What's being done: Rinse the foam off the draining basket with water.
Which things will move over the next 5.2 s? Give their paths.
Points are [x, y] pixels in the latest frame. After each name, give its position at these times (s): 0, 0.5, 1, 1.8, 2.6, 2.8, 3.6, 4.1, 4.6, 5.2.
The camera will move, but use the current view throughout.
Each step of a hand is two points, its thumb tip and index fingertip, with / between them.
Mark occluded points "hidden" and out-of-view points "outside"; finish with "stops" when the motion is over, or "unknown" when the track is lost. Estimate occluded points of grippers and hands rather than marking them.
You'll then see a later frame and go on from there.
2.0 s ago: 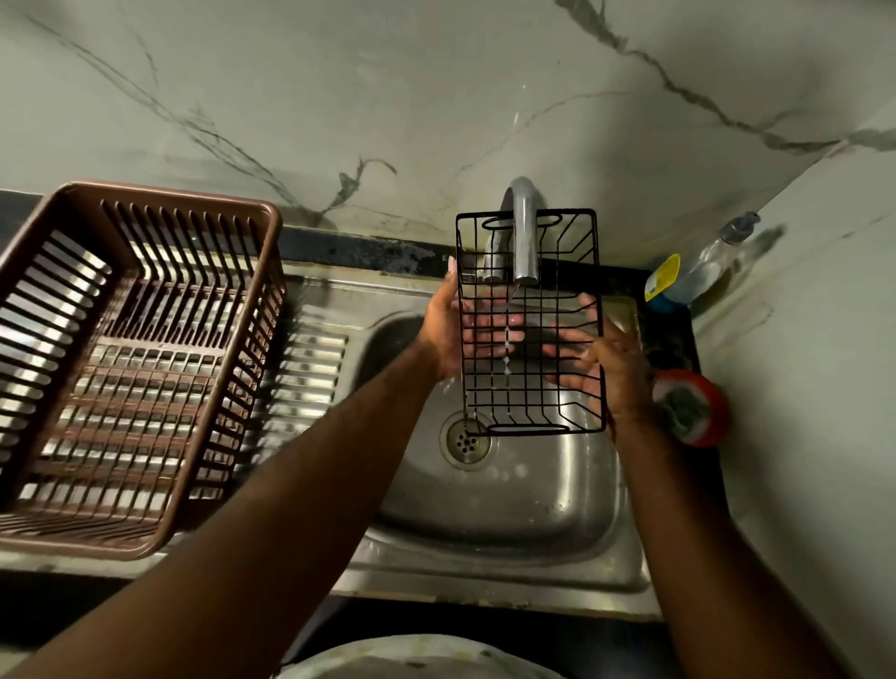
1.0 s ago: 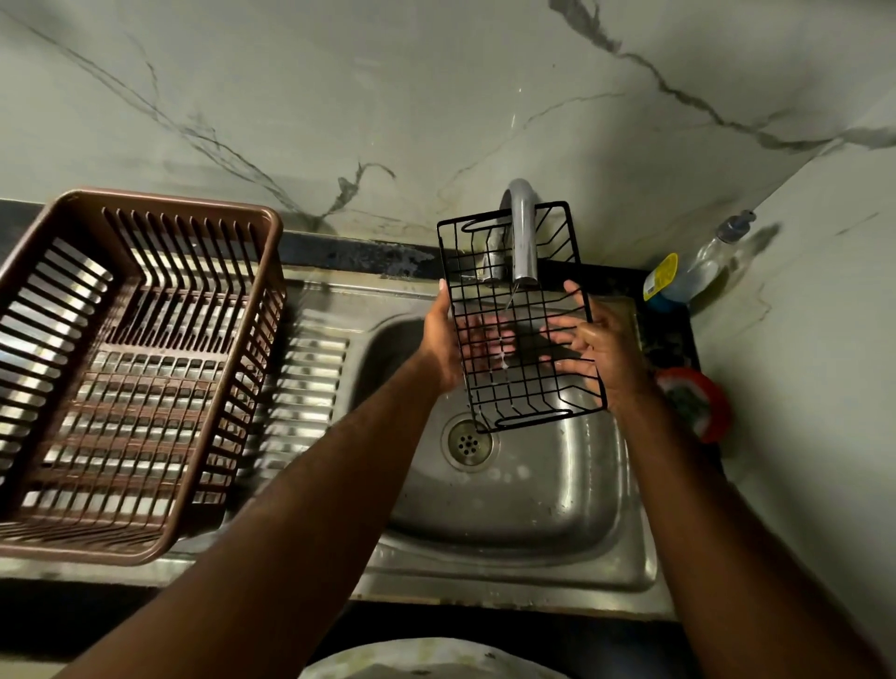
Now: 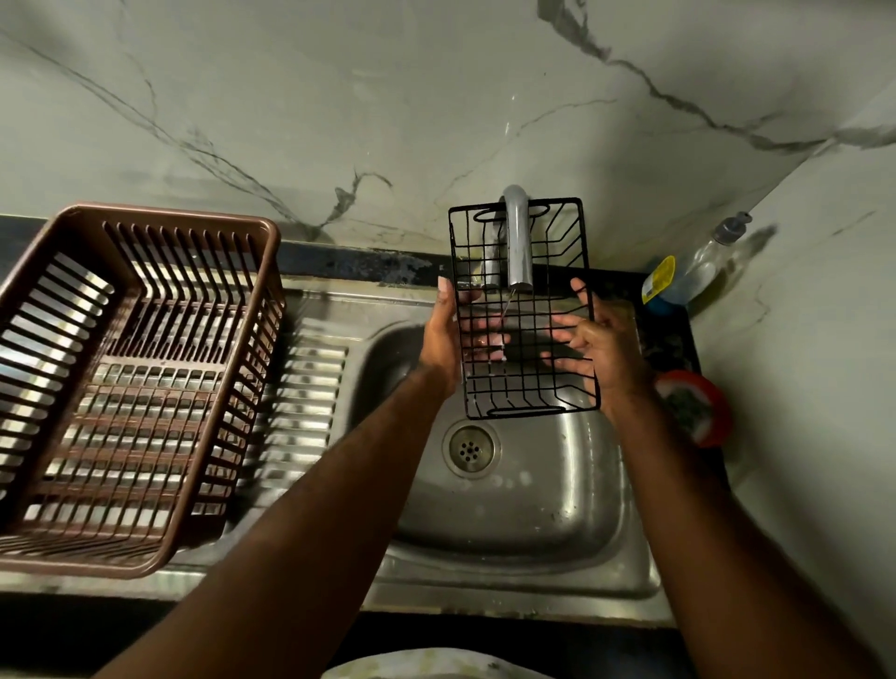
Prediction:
black wire basket: [524, 311] [521, 309] [521, 310] [528, 313] [539, 322] [550, 325] [580, 339] [611, 311] [580, 338] [578, 314]
left hand: [446, 281]/[490, 305] [456, 306]/[496, 334] [450, 283]/[500, 328] [451, 282]/[500, 317] [465, 289]/[506, 316] [505, 315]/[510, 318] [513, 314]/[528, 314] [508, 333]/[525, 329] [453, 308]/[510, 326] [456, 300]/[502, 313]
right hand: [575, 344]/[572, 287] [567, 334]/[568, 286] [572, 340]/[567, 286] [579, 334]/[579, 287] [588, 351]/[599, 298] [595, 355]/[615, 301] [596, 327]/[666, 310] [630, 322]/[677, 316] [627, 347]/[632, 357] [615, 339]/[617, 343]

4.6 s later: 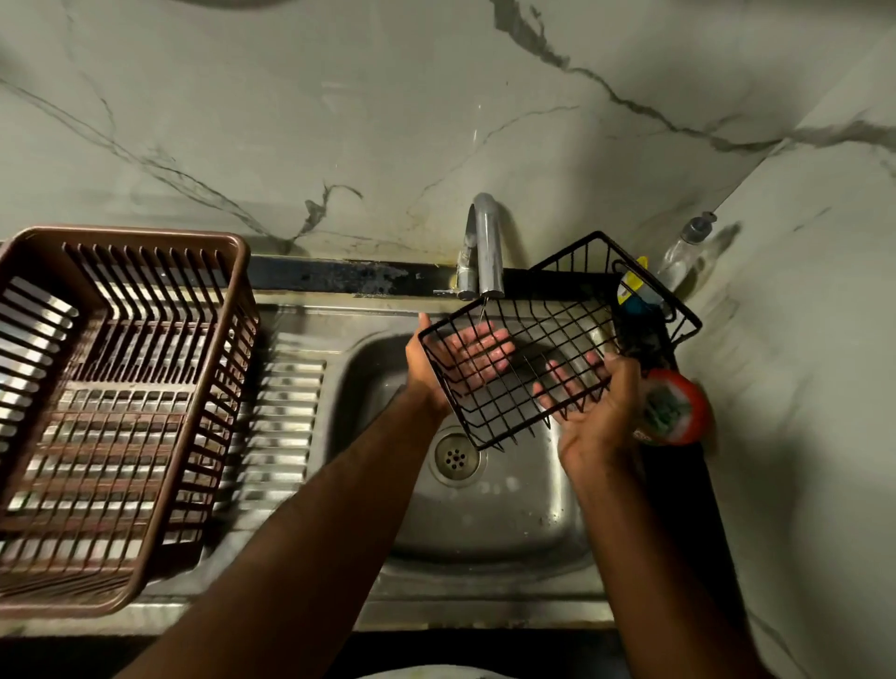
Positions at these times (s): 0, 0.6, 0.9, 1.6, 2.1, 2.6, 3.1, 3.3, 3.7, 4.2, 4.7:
black wire basket: [556, 342] [553, 319] [543, 324] [547, 310] [562, 316] [569, 330] [565, 334] [545, 348] [527, 375] [501, 396] [508, 424]
left hand: [429, 317]/[488, 332] [432, 308]/[479, 320] [438, 316]/[476, 315] [435, 317]/[481, 321] [443, 314]/[499, 344] [490, 332]/[487, 334] [474, 346]/[485, 340] [475, 360]/[486, 349] [462, 308]/[501, 378] [472, 292]/[497, 330] [447, 316]/[499, 335]
right hand: [599, 350]/[607, 358] [588, 343]/[592, 345] [582, 355]/[564, 341] [577, 338]/[589, 325] [558, 353]/[616, 336] [550, 380]/[628, 350] [575, 370]/[628, 348] [578, 360]/[604, 344] [573, 355]/[573, 352] [558, 361]/[540, 364] [547, 373]/[523, 399]

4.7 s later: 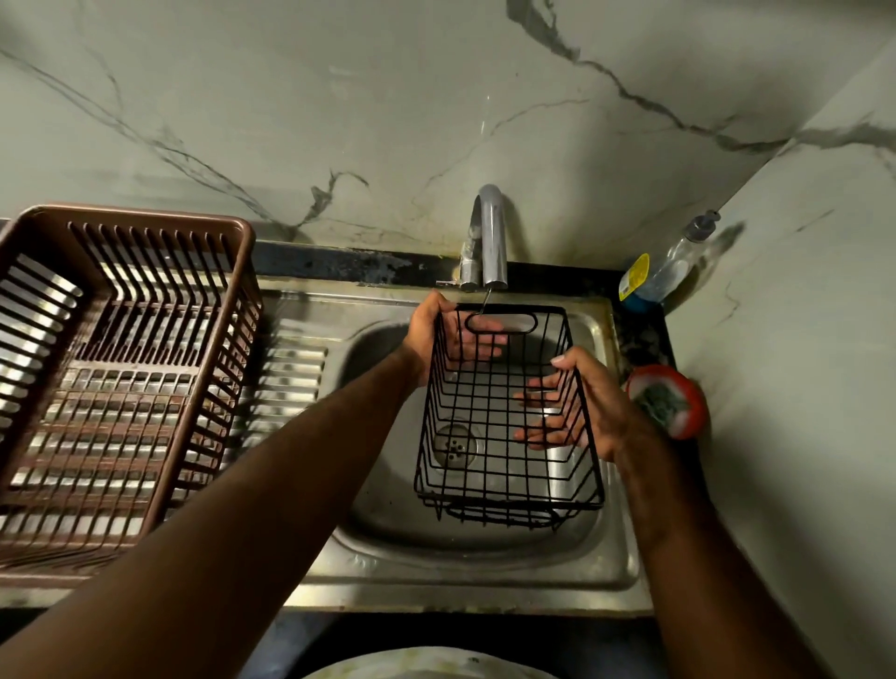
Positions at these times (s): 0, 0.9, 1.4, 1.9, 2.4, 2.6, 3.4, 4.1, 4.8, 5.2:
black wire basket: [507, 414] [474, 399] [448, 367] [454, 380] [460, 380] [444, 367] [417, 328] [445, 355] [505, 397] [522, 413]
left hand: [449, 306]/[500, 327] [447, 299]/[443, 309] [425, 246]/[406, 266] [410, 262]/[420, 290] [396, 268]/[412, 304] [370, 263]/[379, 289] [351, 230]/[343, 242] [366, 248]/[378, 278] [464, 306]/[472, 300] [466, 277]/[517, 310]
right hand: [546, 365]/[522, 391] [517, 368]/[494, 365] [447, 340]/[464, 337] [477, 315]/[465, 299] [480, 295]/[463, 282] [464, 325]/[455, 320] [473, 335]/[460, 340] [471, 306]/[454, 311] [548, 319]/[537, 319] [571, 337]/[553, 332]

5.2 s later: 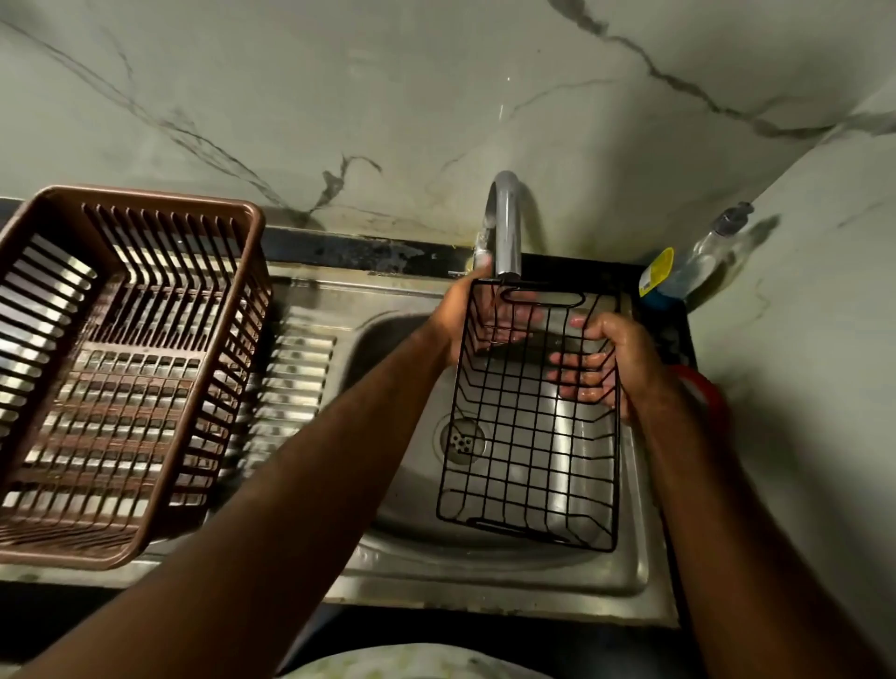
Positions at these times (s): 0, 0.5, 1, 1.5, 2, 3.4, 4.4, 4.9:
black wire basket: [532, 410] [541, 386] [546, 343] [553, 347] [544, 350] [507, 382] [449, 369] [440, 367]
left hand: [479, 267]/[530, 304] [490, 328]/[519, 338] [470, 333]/[487, 322] [468, 328]/[488, 325] [470, 335]/[466, 331] [491, 318]/[498, 318] [418, 320]/[406, 318] [393, 311]/[369, 325]
right hand: [587, 334]/[568, 327] [614, 313]/[601, 316] [636, 316]/[634, 318] [643, 357]/[640, 351] [593, 350]/[635, 327] [584, 300]/[576, 305] [485, 364]/[462, 342] [479, 358]/[464, 341]

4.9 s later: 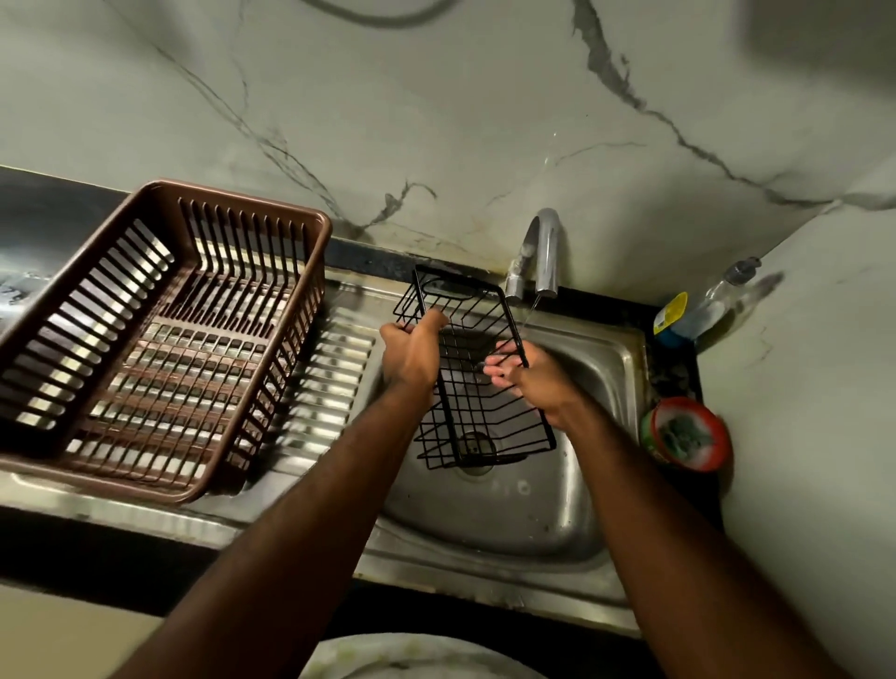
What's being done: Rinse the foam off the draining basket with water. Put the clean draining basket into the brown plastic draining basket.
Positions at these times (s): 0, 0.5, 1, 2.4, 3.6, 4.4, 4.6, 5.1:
black wire basket: [472, 371] [475, 383] [489, 395] [467, 401] [471, 419] [489, 462] [502, 454] [501, 444]
left hand: [440, 314]/[414, 326] [441, 318]/[419, 339] [439, 337]/[445, 352] [423, 357]/[424, 370] [429, 366]/[436, 383] [465, 389]/[432, 375] [477, 380]/[422, 364] [466, 415]/[458, 434]
right hand: [506, 368]/[495, 352] [528, 405]/[513, 381] [508, 325]/[508, 308] [490, 314]/[485, 292] [532, 361]/[530, 355] [457, 416]/[458, 450] [457, 457]/[458, 457] [567, 453]/[566, 472]

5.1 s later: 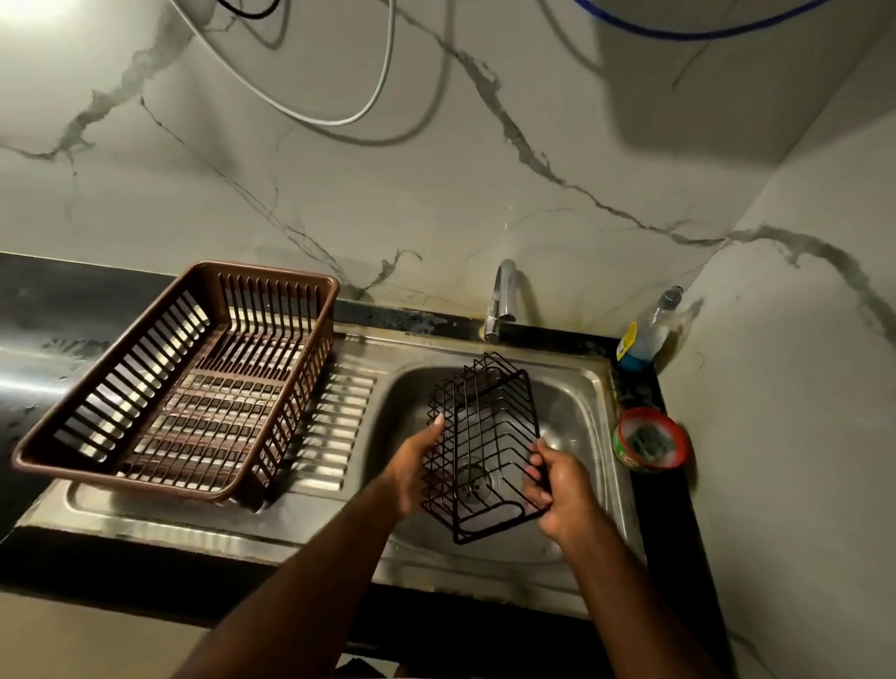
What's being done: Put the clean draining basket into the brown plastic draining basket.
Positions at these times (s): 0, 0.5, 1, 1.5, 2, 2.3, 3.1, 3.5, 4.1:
black wire basket: [483, 445] [498, 450] [487, 433] [487, 435] [490, 429] [484, 438] [259, 326] [169, 345] [196, 386]
left hand: [452, 420]/[450, 449] [474, 432]/[462, 434] [472, 418]/[455, 417] [463, 431]/[460, 422] [475, 426]/[458, 424] [471, 421]/[463, 432] [225, 312]/[239, 323] [137, 340]/[147, 335] [174, 377]/[184, 378]
right hand: [537, 446]/[535, 457] [555, 430]/[534, 452] [524, 423]/[519, 430] [526, 429]/[522, 428] [529, 430]/[527, 433] [519, 427]/[517, 439] [277, 317]/[329, 324] [185, 332]/[221, 340] [221, 384]/[236, 392]

